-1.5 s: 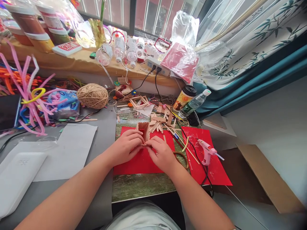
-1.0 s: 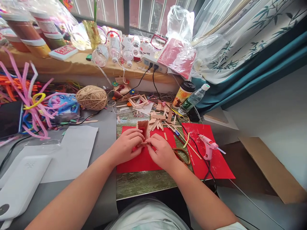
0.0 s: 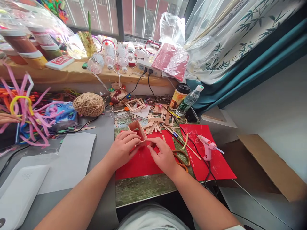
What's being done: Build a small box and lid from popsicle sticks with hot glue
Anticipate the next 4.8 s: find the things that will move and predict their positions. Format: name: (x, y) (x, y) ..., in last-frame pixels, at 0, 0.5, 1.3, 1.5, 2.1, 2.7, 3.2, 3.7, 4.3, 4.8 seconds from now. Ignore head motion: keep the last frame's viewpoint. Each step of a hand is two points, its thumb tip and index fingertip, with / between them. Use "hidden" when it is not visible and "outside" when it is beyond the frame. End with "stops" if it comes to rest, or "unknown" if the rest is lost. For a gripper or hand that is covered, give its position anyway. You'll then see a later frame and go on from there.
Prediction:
pink hot glue gun: (207, 146) (207, 146) (207, 146) (210, 146) (206, 153) (177, 160) stops
short popsicle stick piece: (145, 142) (152, 152) stops
left hand: (139, 146)/(142, 142) (153, 156)/(151, 155) (152, 154)/(151, 153) stops
right hand: (151, 146)/(147, 142) (157, 160)/(157, 164) (211, 156)/(220, 155) (205, 148)/(209, 145) (199, 154)/(195, 154) (172, 164)/(171, 168) (172, 163)/(170, 167) (172, 162)/(170, 167) (171, 163)/(171, 171) (171, 164)/(172, 173)

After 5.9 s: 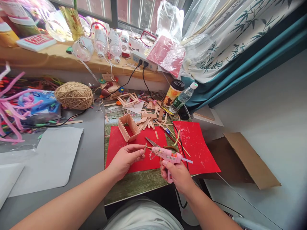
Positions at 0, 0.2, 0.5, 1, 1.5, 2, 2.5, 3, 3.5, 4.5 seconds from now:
pink hot glue gun: (168, 156) (167, 156) (167, 157) (166, 159) (165, 160) (165, 161) (165, 160) (166, 160) (168, 158) (181, 150)
right hand: (162, 160)/(164, 170) (162, 161)/(163, 169) (161, 162)/(163, 172) (161, 164)/(163, 172) (160, 166)/(161, 172) (159, 167)/(159, 169) (159, 167)/(163, 175) (160, 165)/(164, 175) (160, 162)/(165, 172) (175, 152)/(173, 154)

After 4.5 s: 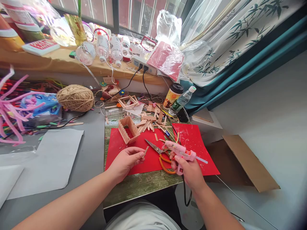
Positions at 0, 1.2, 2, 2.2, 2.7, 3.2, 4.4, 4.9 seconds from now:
pink hot glue gun: (180, 152) (198, 145) stops
short popsicle stick piece: (146, 151) (144, 150) (141, 148) (135, 140) (133, 141) (134, 140) (131, 139) (130, 139)
left hand: (144, 153)/(143, 152) (143, 152)/(142, 149) (134, 153)/(142, 148) (128, 144)/(134, 140) (126, 145)/(134, 141) (127, 145)/(136, 139) (127, 141)/(129, 140) (127, 140)/(129, 139)
right hand: (174, 154)/(172, 156) (201, 151)/(210, 149) (152, 137)/(144, 132) (141, 137)/(136, 136) (138, 139)/(132, 140) (136, 145)/(134, 144) (136, 144)/(132, 142) (136, 142)/(132, 135)

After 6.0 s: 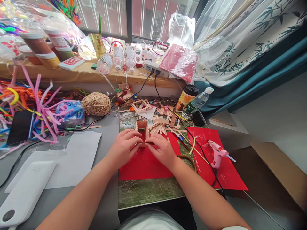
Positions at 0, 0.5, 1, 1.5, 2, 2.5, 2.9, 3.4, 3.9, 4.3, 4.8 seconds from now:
popsicle stick box: (142, 132) (142, 132) (142, 132) (142, 132) (142, 131) (145, 143) (144, 150) (143, 150) (141, 137) (142, 135) (148, 148)
short popsicle stick piece: (143, 143) (144, 144) (143, 144) (143, 144) (143, 143) (145, 137) (143, 143) (142, 143) (145, 146) (145, 147) (151, 137)
left hand: (140, 144)/(142, 143) (140, 143)/(143, 144) (139, 144)/(143, 144) (140, 143)/(144, 143) (139, 143)/(143, 143) (138, 142)/(142, 133) (138, 146)/(142, 147) (139, 145)/(141, 147) (140, 148)/(143, 147) (142, 150)/(146, 145) (142, 157)/(146, 133)
right hand: (147, 144)/(145, 144) (149, 145)/(145, 144) (148, 145)/(145, 145) (148, 143)/(145, 145) (148, 144)/(145, 144) (151, 136)/(149, 137) (149, 141)/(145, 141) (148, 141)/(144, 143) (150, 146)/(145, 146) (150, 149)/(145, 149) (157, 139)/(154, 135)

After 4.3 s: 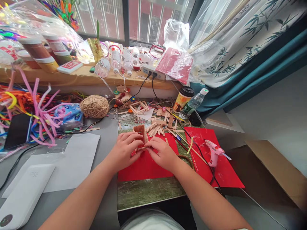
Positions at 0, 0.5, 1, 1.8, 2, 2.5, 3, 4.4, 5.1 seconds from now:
popsicle stick box: (140, 136) (146, 149) (146, 145) (146, 147) (145, 147) (143, 145) (139, 139) stops
short popsicle stick piece: (143, 148) (148, 137) (145, 133) (146, 137) (145, 136) (142, 134) (137, 128) stops
short popsicle stick piece: hidden hidden hidden (168, 141) (168, 141) (168, 141) (167, 140) (158, 168) (154, 156)
left hand: (140, 150)/(144, 146) (141, 158)/(144, 134) (149, 160)/(144, 134) (148, 163)/(143, 138) (147, 162)/(142, 138) (144, 159)/(140, 135) (141, 156)/(132, 125) (156, 170)/(158, 168) (151, 161)/(156, 161)
right hand: (148, 149)/(143, 150) (154, 139)/(152, 135) (149, 158)/(153, 133) (153, 151)/(153, 135) (153, 152)/(152, 136) (156, 147)/(156, 134) (168, 143)/(169, 145) (162, 168)/(159, 168) (191, 162)/(190, 160)

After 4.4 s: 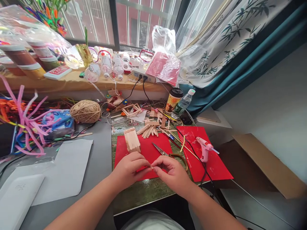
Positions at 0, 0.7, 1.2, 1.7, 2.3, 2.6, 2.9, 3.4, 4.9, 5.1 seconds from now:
pink hot glue gun: (205, 148) (205, 148) (207, 146) (213, 148) (178, 168) (178, 167) (180, 163) (164, 154) (173, 176) (172, 175)
short popsicle stick piece: (151, 167) (147, 156) (150, 162) (153, 164) (149, 162) (149, 161) (150, 164) (152, 164) (145, 163) (145, 163)
left hand: (149, 169)/(151, 167) (145, 161)/(150, 161) (148, 160)/(151, 166) (151, 165)/(154, 167) (149, 163)/(151, 159) (149, 161)/(150, 159) (151, 162)/(149, 158) (152, 173)/(154, 157) (146, 174)/(146, 156) (146, 175)/(146, 156)
right hand: (155, 166)/(152, 167) (183, 159)/(181, 157) (204, 148)/(208, 147) (204, 147)/(202, 151) (172, 173)/(170, 177) (172, 171)/(169, 173) (170, 165)/(172, 162) (155, 158)/(156, 157) (167, 185)/(170, 185) (166, 185)/(164, 184)

